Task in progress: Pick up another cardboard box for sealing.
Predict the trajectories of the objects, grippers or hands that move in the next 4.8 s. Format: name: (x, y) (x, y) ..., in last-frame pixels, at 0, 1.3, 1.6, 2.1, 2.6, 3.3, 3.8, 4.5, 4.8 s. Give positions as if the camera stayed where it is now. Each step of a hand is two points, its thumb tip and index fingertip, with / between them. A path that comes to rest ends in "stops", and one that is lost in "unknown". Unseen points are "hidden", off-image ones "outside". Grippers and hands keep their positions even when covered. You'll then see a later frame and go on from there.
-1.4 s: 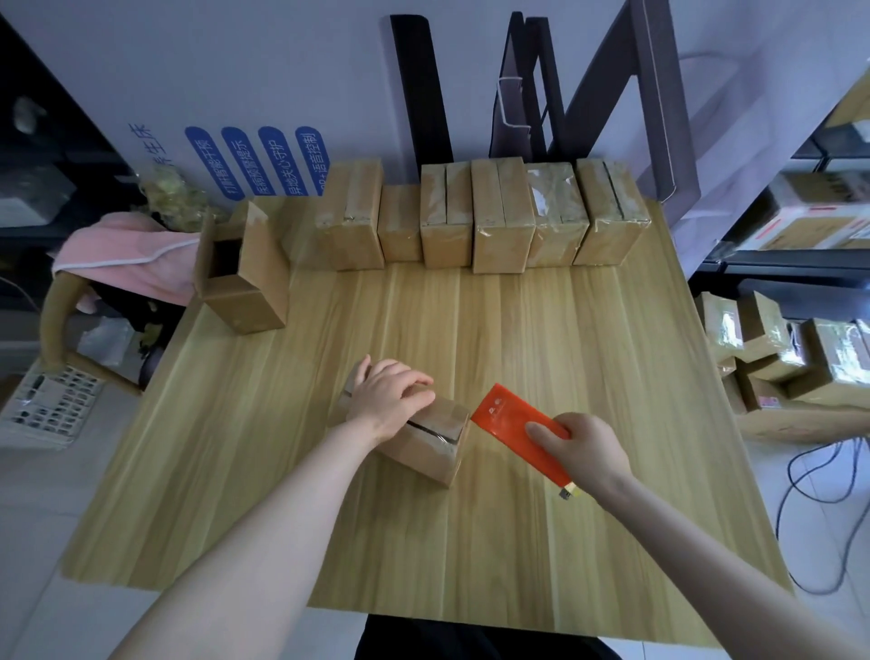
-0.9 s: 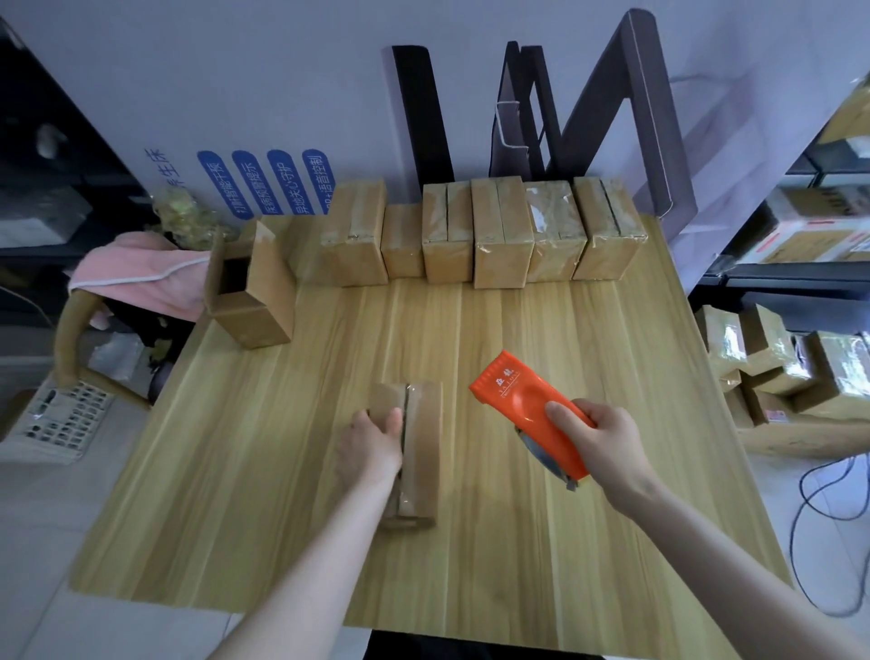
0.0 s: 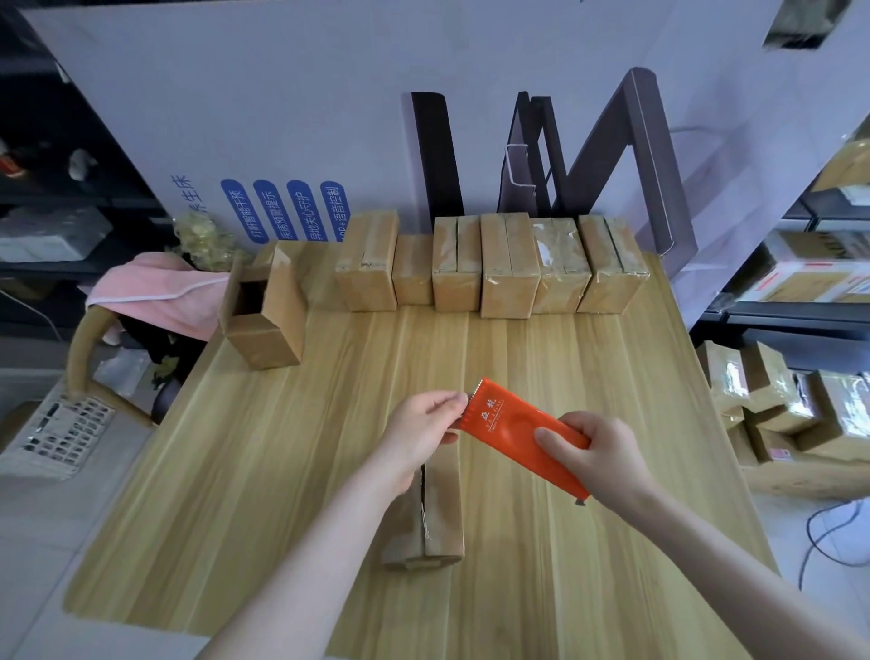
orange tape dispenser: (523, 437) (529, 401) (505, 404) (485, 419) (472, 420) (476, 403) (464, 418) (470, 418) (472, 414)
taped brown cardboard box: (427, 504) (427, 504) (427, 504) (427, 504) (422, 492) (432, 480) (454, 452) stops
left hand: (462, 393)/(474, 396) (344, 408)/(347, 404) (351, 423)/(351, 424) (372, 428)/(377, 434) (378, 420)/(391, 434) (372, 430)/(380, 429) (400, 458)/(400, 469) (396, 400)/(401, 416) (398, 395)/(421, 409)
right hand: (539, 434)/(550, 455) (528, 394)/(549, 408) (501, 396)/(522, 403) (480, 411)/(504, 414) (473, 410)/(496, 417) (479, 395)/(499, 411) (474, 404)/(482, 437) (477, 402)/(491, 438) (480, 399)/(492, 432)

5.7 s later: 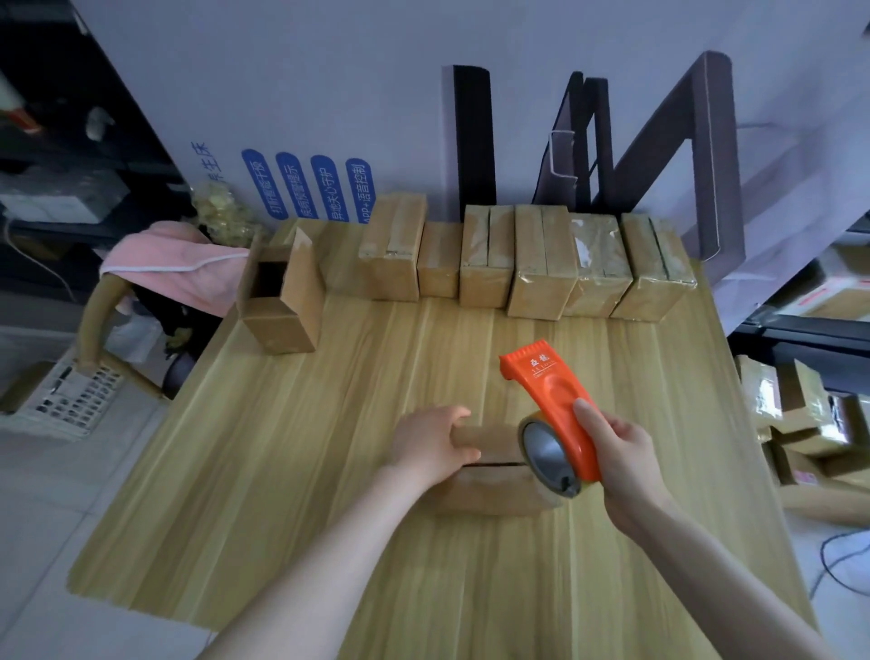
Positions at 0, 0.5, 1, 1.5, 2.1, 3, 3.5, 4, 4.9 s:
orange tape dispenser: (555, 412) (555, 421) (557, 426) (651, 457) (606, 457) (556, 441) (588, 398) (580, 405) (582, 409)
taped brown cardboard box: (487, 469) (503, 501) (503, 501) (503, 501) (503, 501) (504, 495) (547, 468) stops
left hand: (478, 445)/(467, 409) (461, 366)/(474, 394) (484, 383)/(488, 383) (451, 384)/(455, 395) (465, 419)/(470, 427) (472, 427)/(467, 414) (480, 452)/(474, 470) (492, 386)/(480, 372) (478, 407)/(496, 421)
right hand: (574, 401)/(560, 424) (576, 410)/(567, 434) (569, 419)/(580, 449) (653, 456)/(683, 476) (608, 450)/(630, 463) (559, 427)/(573, 443) (598, 396)/(617, 423) (588, 398)/(593, 432) (593, 399)/(595, 434)

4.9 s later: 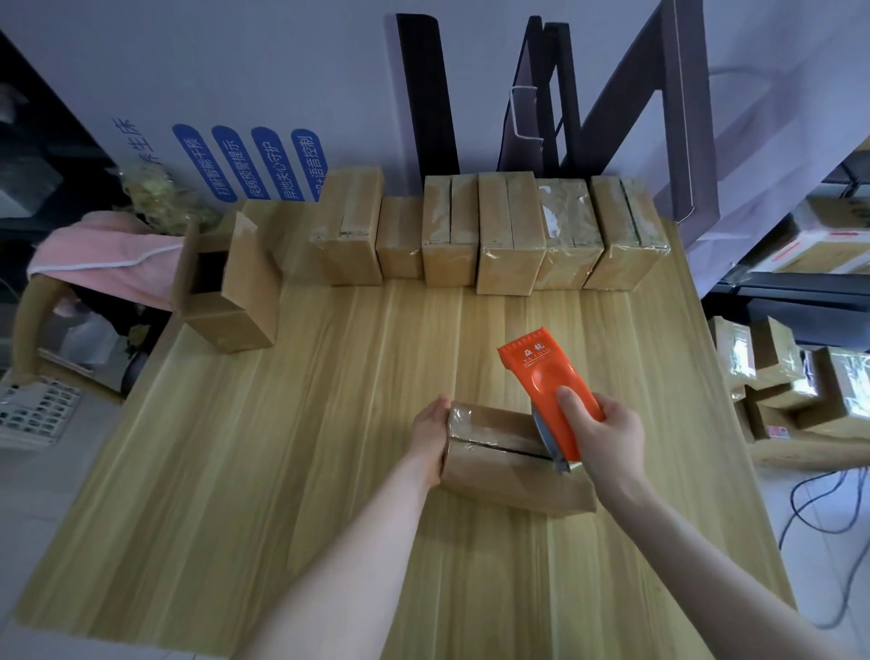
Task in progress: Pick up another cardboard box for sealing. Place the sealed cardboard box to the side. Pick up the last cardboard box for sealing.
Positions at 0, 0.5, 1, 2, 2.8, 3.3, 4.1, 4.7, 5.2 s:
orange tape dispenser: (551, 395) (553, 382) (468, 248) (373, 251) (350, 272) (340, 297) (473, 378) (392, 427) (402, 432)
taped brown cardboard box: (514, 457) (528, 471) (340, 308) (269, 138) (293, 225) stops
narrow brown cardboard box: (228, 287) (228, 287) (228, 287) (228, 287) (217, 278) (252, 329) (384, 429) (369, 463) (361, 461)
left hand: (446, 396)/(465, 409) (489, 509)/(489, 400) (348, 337)/(267, 297) (287, 132)/(234, 117) (231, 226)/(160, 204) (259, 298)/(245, 270) (381, 421)/(383, 387) (369, 451)/(384, 434) (324, 369)/(345, 398)
right hand: (561, 385)/(565, 420) (565, 371)/(568, 402) (488, 237)/(481, 281) (383, 245)/(371, 267) (358, 265)/(350, 296) (349, 292)/(341, 326) (491, 375)/(478, 404) (403, 412)/(418, 448) (410, 422)/(425, 452)

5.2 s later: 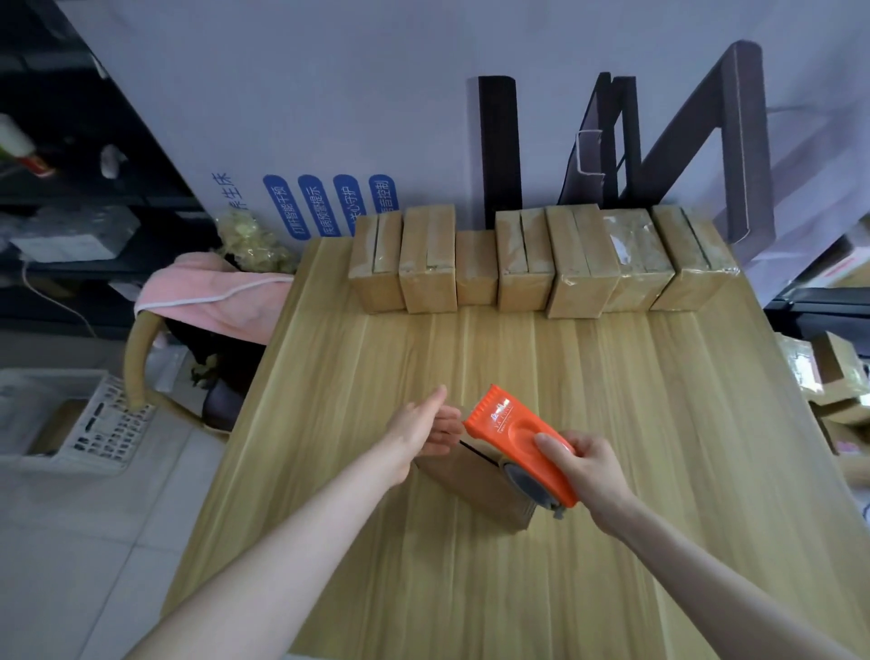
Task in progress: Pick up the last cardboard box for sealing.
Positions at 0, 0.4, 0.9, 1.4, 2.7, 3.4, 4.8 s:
orange tape dispenser: (522, 446) (516, 451) (499, 448) (490, 446) (487, 443) (642, 544) (604, 436)
narrow brown cardboard box: (476, 479) (476, 479) (476, 479) (476, 479) (474, 477) (490, 465) (500, 463)
left hand: (446, 390)/(462, 417) (471, 405)/(461, 415) (423, 384)/(433, 392) (402, 400)/(402, 407) (441, 393)/(452, 413) (448, 396)/(443, 417) (505, 434)/(502, 414)
right hand: (533, 437)/(542, 465) (525, 441)/(533, 464) (512, 440)/(532, 467) (501, 438)/(520, 465) (496, 433)/(514, 463) (653, 545)/(692, 572) (617, 419)/(639, 462)

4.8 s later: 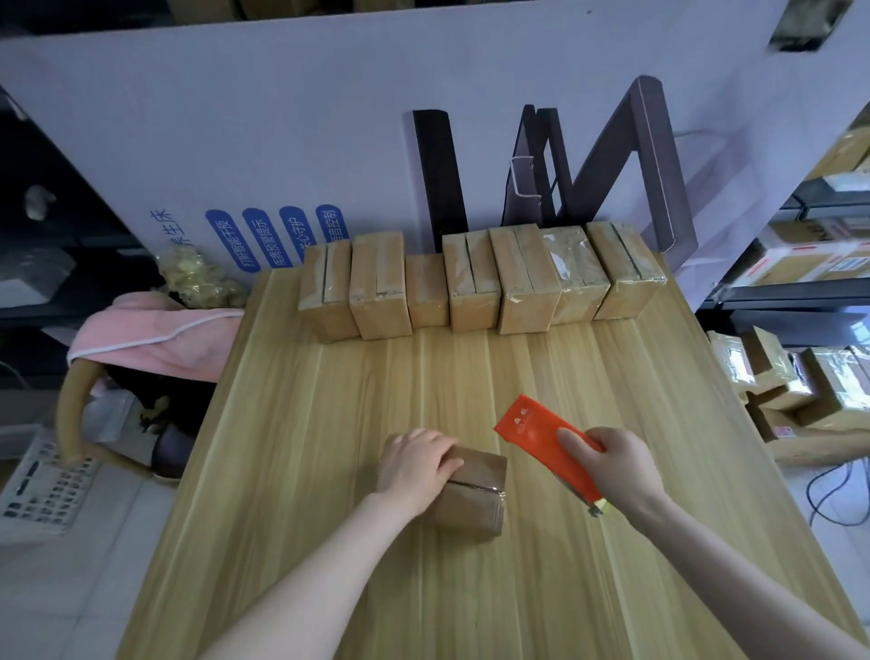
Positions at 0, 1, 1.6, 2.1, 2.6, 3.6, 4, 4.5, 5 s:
orange tape dispenser: (552, 449) (540, 417) (536, 428) (528, 409) (593, 476) (539, 472) (525, 459) (514, 436) (538, 444)
narrow brown cardboard box: (455, 487) (451, 505) (451, 505) (451, 505) (451, 505) (454, 500) (456, 501) (460, 500) (470, 500)
left hand: (461, 455)/(458, 435) (479, 362)/(492, 377) (472, 370)/(487, 396) (452, 381)/(463, 375) (426, 412)/(421, 415) (416, 428)/(417, 426) (440, 436)/(425, 430) (439, 438)/(425, 431) (427, 441)/(426, 447)
right hand: (562, 432)/(586, 472) (555, 411)/(566, 440) (555, 420)/(557, 449) (543, 404)/(556, 430) (601, 472)/(625, 494) (541, 463)/(565, 473) (532, 446)/(553, 459) (535, 445)/(525, 451) (542, 434)/(561, 442)

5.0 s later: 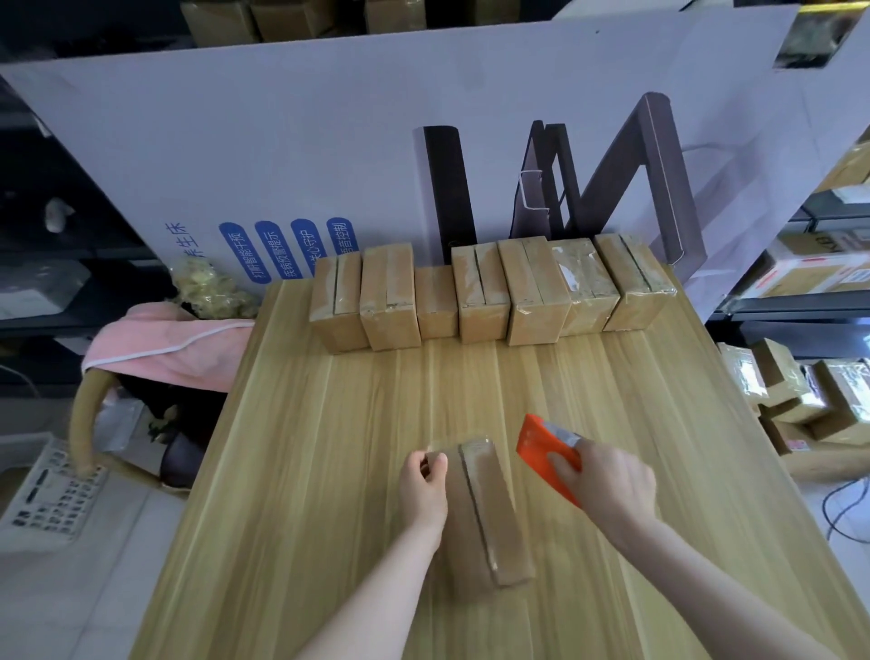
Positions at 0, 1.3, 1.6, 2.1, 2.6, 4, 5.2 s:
orange tape dispenser: (551, 457) (551, 437) (550, 438) (540, 431) (546, 424) (561, 448) (512, 453)
narrow brown cardboard box: (483, 514) (512, 481) (513, 484) (466, 494) stops
left hand: (438, 454)/(437, 459) (492, 443)/(478, 414) (493, 450)/(478, 432) (446, 474)/(432, 452) (484, 382)/(481, 391) (426, 417)/(423, 412) (441, 423)/(449, 420)
right hand: (555, 447)/(574, 455) (568, 423)/(571, 463) (565, 423)/(570, 463) (561, 417)/(553, 444) (565, 413)/(567, 439) (567, 444)/(587, 450) (528, 448)/(519, 454)

